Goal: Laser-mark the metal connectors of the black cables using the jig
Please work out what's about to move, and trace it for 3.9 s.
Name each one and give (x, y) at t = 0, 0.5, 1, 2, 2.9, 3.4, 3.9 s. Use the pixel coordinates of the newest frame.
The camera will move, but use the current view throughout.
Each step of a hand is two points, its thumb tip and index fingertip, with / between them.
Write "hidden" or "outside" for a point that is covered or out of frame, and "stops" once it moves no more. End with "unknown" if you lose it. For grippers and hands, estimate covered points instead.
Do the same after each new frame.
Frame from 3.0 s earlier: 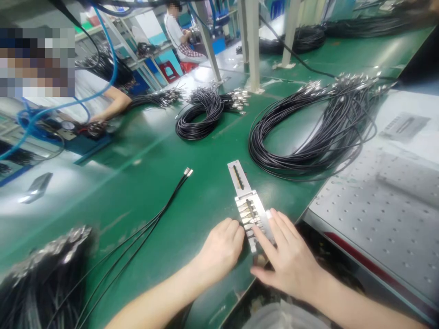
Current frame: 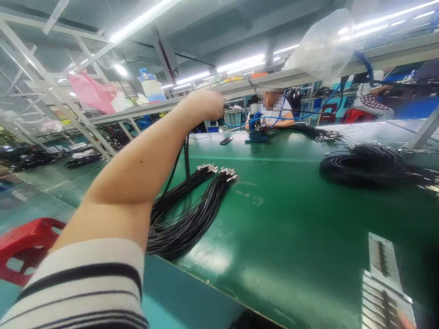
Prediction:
small bunch of black cables: (182, 164) (149, 209) (170, 194) hidden hidden hidden hidden
left hand: (219, 112)/(217, 112) (216, 158)/(213, 161) (219, 164)/(212, 159) outside outside outside unknown

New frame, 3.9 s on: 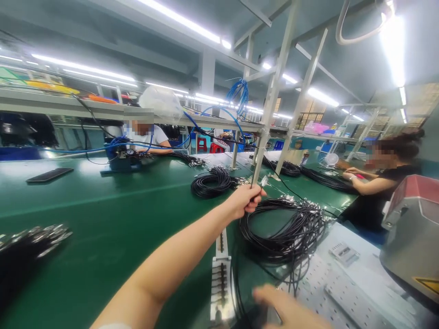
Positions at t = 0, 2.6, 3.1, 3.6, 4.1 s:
small bunch of black cables: (238, 256) (146, 243) (87, 317) outside (69, 292)
right hand: (261, 321)/(254, 292) (271, 224)/(263, 227) (260, 234)/(259, 237) (177, 327)/(188, 303) (251, 270)/(247, 274)

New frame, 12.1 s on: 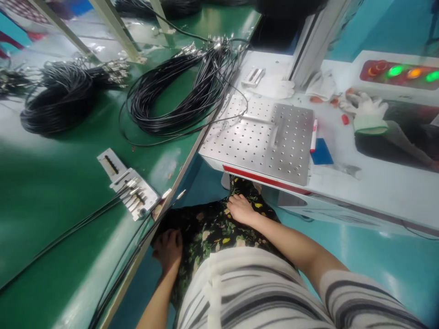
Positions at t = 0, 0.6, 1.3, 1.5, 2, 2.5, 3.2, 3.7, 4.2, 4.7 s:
small bunch of black cables: (55, 242) (55, 242) outside outside outside outside outside outside outside outside
left hand: (178, 234)/(179, 234) (179, 249)/(186, 239) (106, 200)/(107, 200) (106, 204)/(106, 202) (98, 207)/(99, 210) (86, 201)/(96, 206) (99, 202)/(117, 182) (103, 200)/(118, 183) (112, 202)/(114, 206) (91, 197)/(104, 201)
right hand: (230, 208)/(231, 210) (224, 207)/(220, 207) (135, 169)/(142, 171) (131, 164)/(138, 165) (134, 161)/(136, 164) (131, 163)/(124, 170) (139, 164)/(114, 166) (142, 168)/(126, 176) (139, 159)/(122, 168) (141, 166)/(122, 174)

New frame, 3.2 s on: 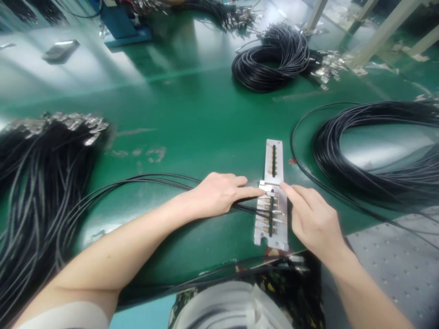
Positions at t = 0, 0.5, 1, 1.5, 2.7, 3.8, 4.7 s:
small bunch of black cables: (120, 183) (128, 180) (122, 182) (124, 181) (122, 179) (128, 178) (108, 189)
left hand: (238, 192)/(263, 190) (247, 200)/(261, 191) (251, 210)/(244, 209) (244, 190)/(243, 197) (252, 216)/(249, 212) (244, 212)/(259, 205) outside/(261, 304)
right hand: (300, 203)/(282, 184) (294, 206)/(275, 196) (312, 206)/(288, 196) (303, 210)/(281, 199) (312, 211)/(287, 200) (297, 214)/(278, 210) (321, 212)/(301, 210)

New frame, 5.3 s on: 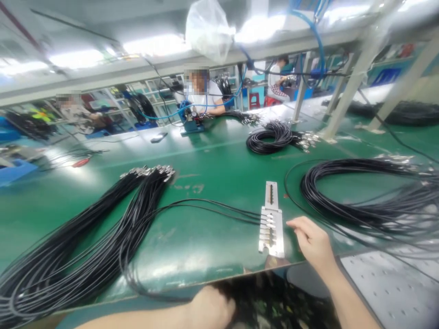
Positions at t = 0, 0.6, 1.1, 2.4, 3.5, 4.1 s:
metal slotted jig: (272, 221) (270, 220) (272, 210) stops
small bunch of black cables: (151, 215) (165, 208) (177, 203) (185, 198) (178, 203) (188, 199)
left hand: (223, 317)/(226, 311) (225, 234)/(226, 235) (257, 235)/(254, 237) (261, 223)/(267, 221) (261, 224)/(259, 229) (264, 230)/(271, 227)
right hand: (299, 227)/(287, 228) (272, 255)/(275, 239) (287, 238)/(285, 230) (294, 227)/(277, 221) (304, 230)/(285, 222) (297, 233)/(280, 226)

